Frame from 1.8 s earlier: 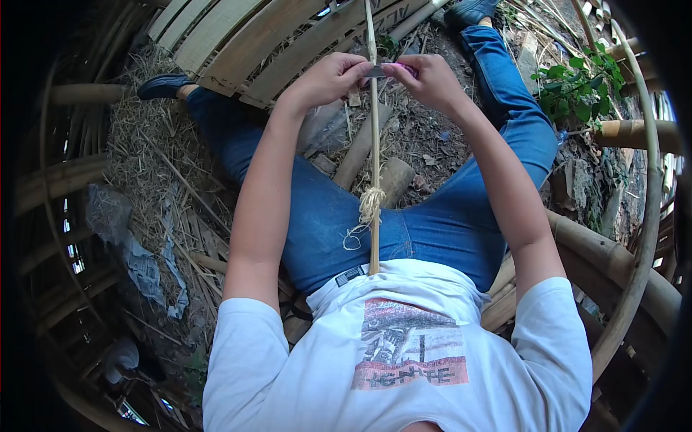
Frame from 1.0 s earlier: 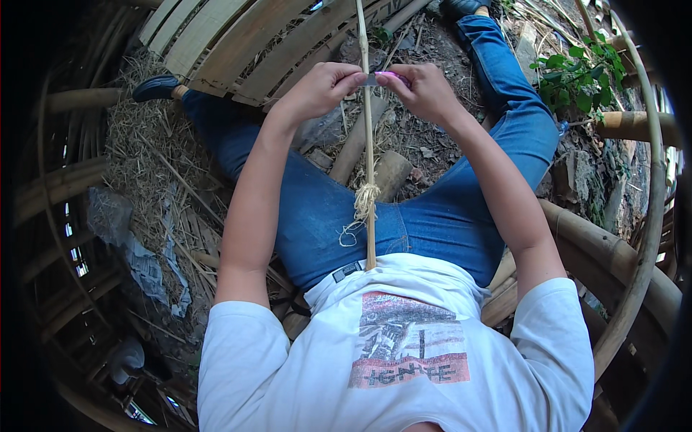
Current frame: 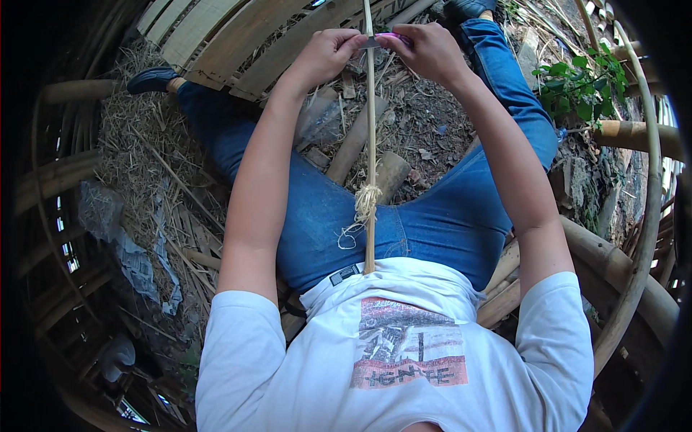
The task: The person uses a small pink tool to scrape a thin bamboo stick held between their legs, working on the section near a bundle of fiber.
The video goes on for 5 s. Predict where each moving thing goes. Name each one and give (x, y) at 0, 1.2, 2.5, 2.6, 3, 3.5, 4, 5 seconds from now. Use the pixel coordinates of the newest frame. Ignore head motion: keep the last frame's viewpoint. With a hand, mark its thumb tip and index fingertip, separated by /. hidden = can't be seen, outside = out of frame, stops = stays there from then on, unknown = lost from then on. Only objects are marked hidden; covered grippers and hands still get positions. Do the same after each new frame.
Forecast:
small knife with pink handle: (379, 39) (378, 41) (382, 111) (382, 113) (382, 146) (381, 49) (385, 81) (377, 74)
left hand: (366, 38)/(363, 42) (361, 39)/(357, 45) (365, 110)/(354, 118) (365, 113)/(357, 119) (365, 147)/(361, 150) (364, 48)/(360, 57) (370, 83)/(365, 93) (362, 75)/(357, 84)
right hand: (379, 40)/(393, 38) (382, 37)/(395, 44) (382, 112)/(397, 115) (382, 114)/(397, 118) (383, 148)/(399, 150) (378, 50)/(390, 48) (388, 80)/(391, 78) (377, 74)/(387, 70)

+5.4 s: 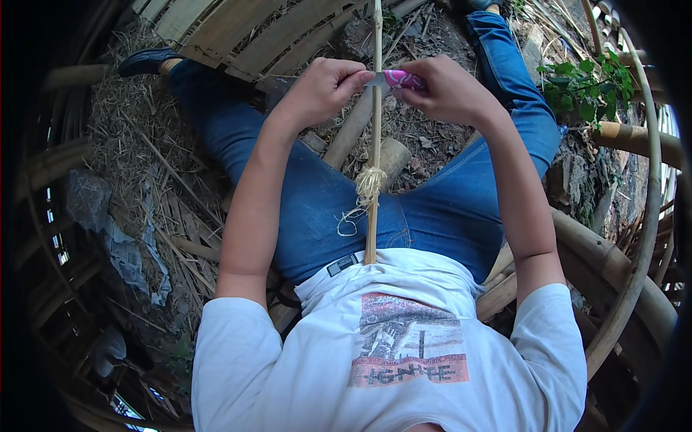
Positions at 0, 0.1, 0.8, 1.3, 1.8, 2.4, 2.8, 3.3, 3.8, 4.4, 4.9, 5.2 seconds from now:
small knife with pink handle: (388, 79) (387, 59) (390, 29) (389, 43) (388, 94) (386, 148) (385, 147) (392, 25) (395, 67) (380, 93) (382, 25) (382, 34)
left hand: (373, 72)/(357, 82) (371, 56)/(358, 66) (373, 33)/(374, 36) (372, 48)/(371, 53) (371, 98)/(365, 107) (370, 150)/(354, 158) (371, 147)/(362, 156) (376, 23)/(375, 36) (382, 66)/(373, 77) (366, 91)/(351, 101) (366, 25)/(362, 27) (365, 33)/(362, 39)
right hand: (398, 85)/(401, 78) (395, 67)/(394, 57) (390, 27)/(391, 30) (386, 43)/(388, 39) (388, 97)/(388, 95) (387, 152)/(399, 153) (388, 149)/(400, 147) (394, 25)/(401, 28) (396, 70)/(394, 68) (381, 95)/(386, 91) (387, 25)/(394, 26) (387, 32)/(390, 34)

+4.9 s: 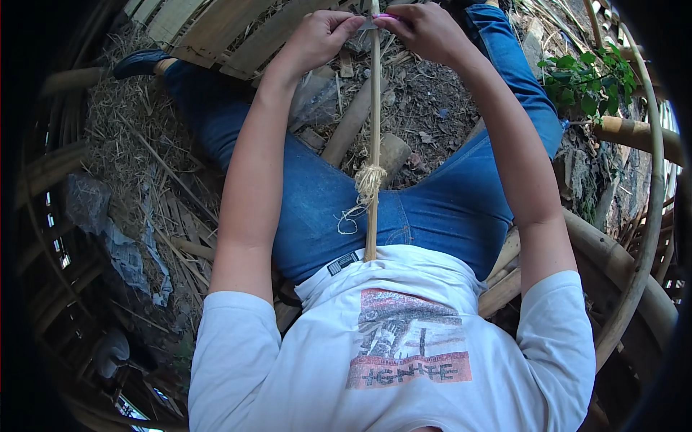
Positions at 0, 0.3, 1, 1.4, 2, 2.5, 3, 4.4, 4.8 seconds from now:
small knife with pink handle: (377, 19) (377, 29) (386, 113) (387, 22) (388, 30) (389, 101) (385, 127) (389, 98) (390, 33)
left hand: (360, 20)/(356, 22) (360, 28)/(357, 34) (372, 111)/(364, 115) (373, 20)/(369, 24) (372, 29)/(368, 34) (373, 98)/(368, 100) (370, 126)/(358, 132) (376, 99)/(371, 114) (378, 40)/(374, 50)
right hand: (382, 19)/(389, 21) (382, 26)/(385, 28) (389, 114)/(395, 114) (387, 24)/(392, 19) (391, 31)/(393, 29) (391, 105)/(396, 106) (386, 129)/(399, 126) (392, 98)/(403, 93) (388, 32)/(401, 31)

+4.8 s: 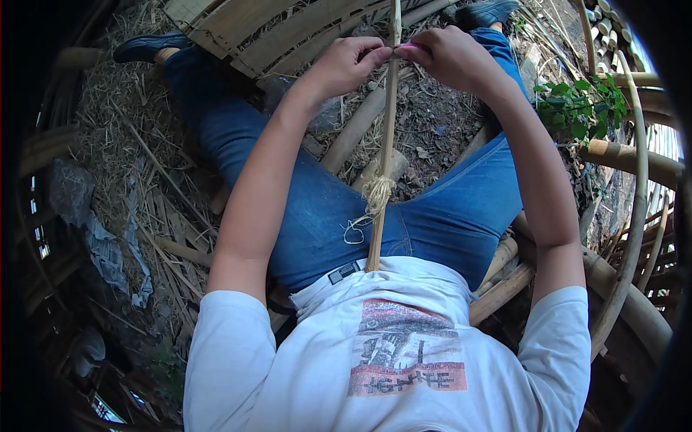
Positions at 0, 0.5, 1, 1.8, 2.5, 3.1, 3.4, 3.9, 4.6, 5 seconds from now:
small knife with pink handle: (401, 49) (402, 31) (401, 44) (389, 155) (398, 37) (389, 41) (386, 43) (385, 58) (380, 136) (391, 110)
left hand: (389, 54)/(382, 62) (391, 32)/(393, 43) (395, 44)/(400, 46) (379, 152)/(365, 158) (389, 29)/(377, 27) (377, 32)/(368, 26) (370, 36)/(362, 32) (372, 50)/(360, 48) (364, 134)/(352, 136) (376, 101)/(366, 91)
right hand: (401, 48)/(412, 47) (405, 31)/(427, 38) (399, 42)/(414, 38) (390, 158)/(406, 156) (397, 41)/(396, 38) (386, 43)/(382, 43) (385, 44)/(384, 43) (384, 60)/(383, 62) (381, 139)/(386, 146) (392, 113)/(394, 117)

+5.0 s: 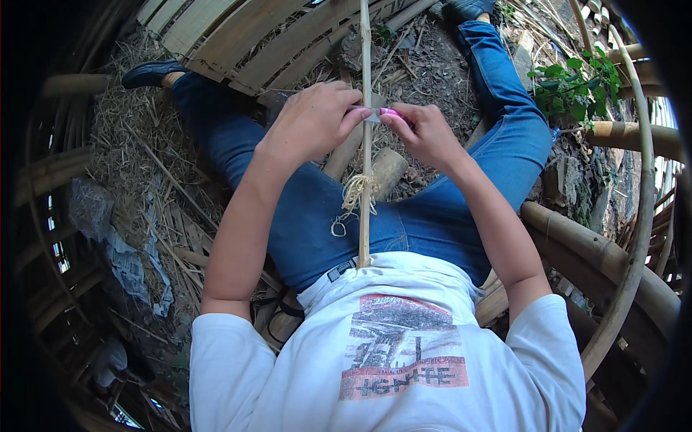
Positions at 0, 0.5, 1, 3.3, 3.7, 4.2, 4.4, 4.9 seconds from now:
small knife with pink handle: (382, 112) (374, 93) (373, 144) (371, 154) (372, 66) (370, 98) (370, 99) (376, 171)
left hand: (364, 106)/(355, 97) (359, 92)/(353, 93) (359, 141)/(345, 144) (355, 151)/(349, 153) (357, 64)/(354, 59) (355, 94)/(351, 95) (355, 97)/(350, 98) (363, 163)/(349, 169)
right hand: (383, 115)/(387, 119) (375, 96)/(380, 101) (374, 148)/(382, 150) (373, 150)/(386, 156) (375, 64)/(374, 63) (369, 94)/(378, 101) (369, 98)/(380, 105) (377, 167)/(386, 175)

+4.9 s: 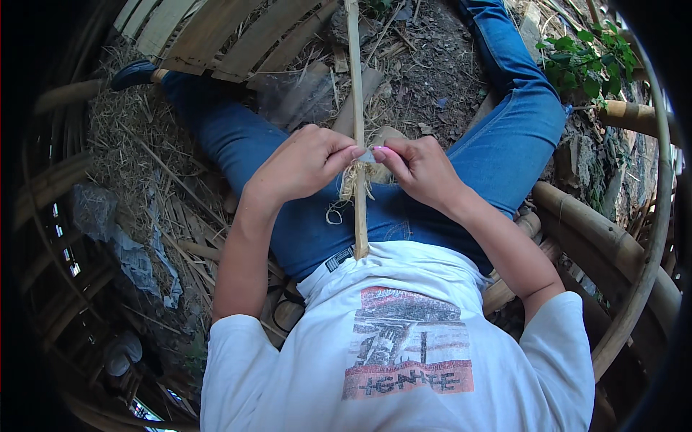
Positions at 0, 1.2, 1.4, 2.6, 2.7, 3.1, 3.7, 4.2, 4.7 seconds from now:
small knife with pink handle: (374, 152) (352, 17) (356, 30) (365, 134) (364, 146) (372, 89) (352, 15) (355, 24) (355, 53)
left hand: (359, 145)/(344, 151) (339, 13)/(319, 31) (346, 22)/(322, 42) (350, 132)/(326, 156) (349, 144)/(327, 167) (359, 86)/(350, 89) (341, 11)/(337, 20) (343, 19)/(333, 25) (341, 53)/(340, 51)
right hand: (374, 148)/(386, 156) (353, 11)/(356, 12) (358, 24)/(357, 28) (365, 131)/(373, 138) (366, 141)/(373, 147) (373, 86)/(381, 96) (349, 14)/(358, 12) (353, 22)/(353, 24) (355, 52)/(360, 58)

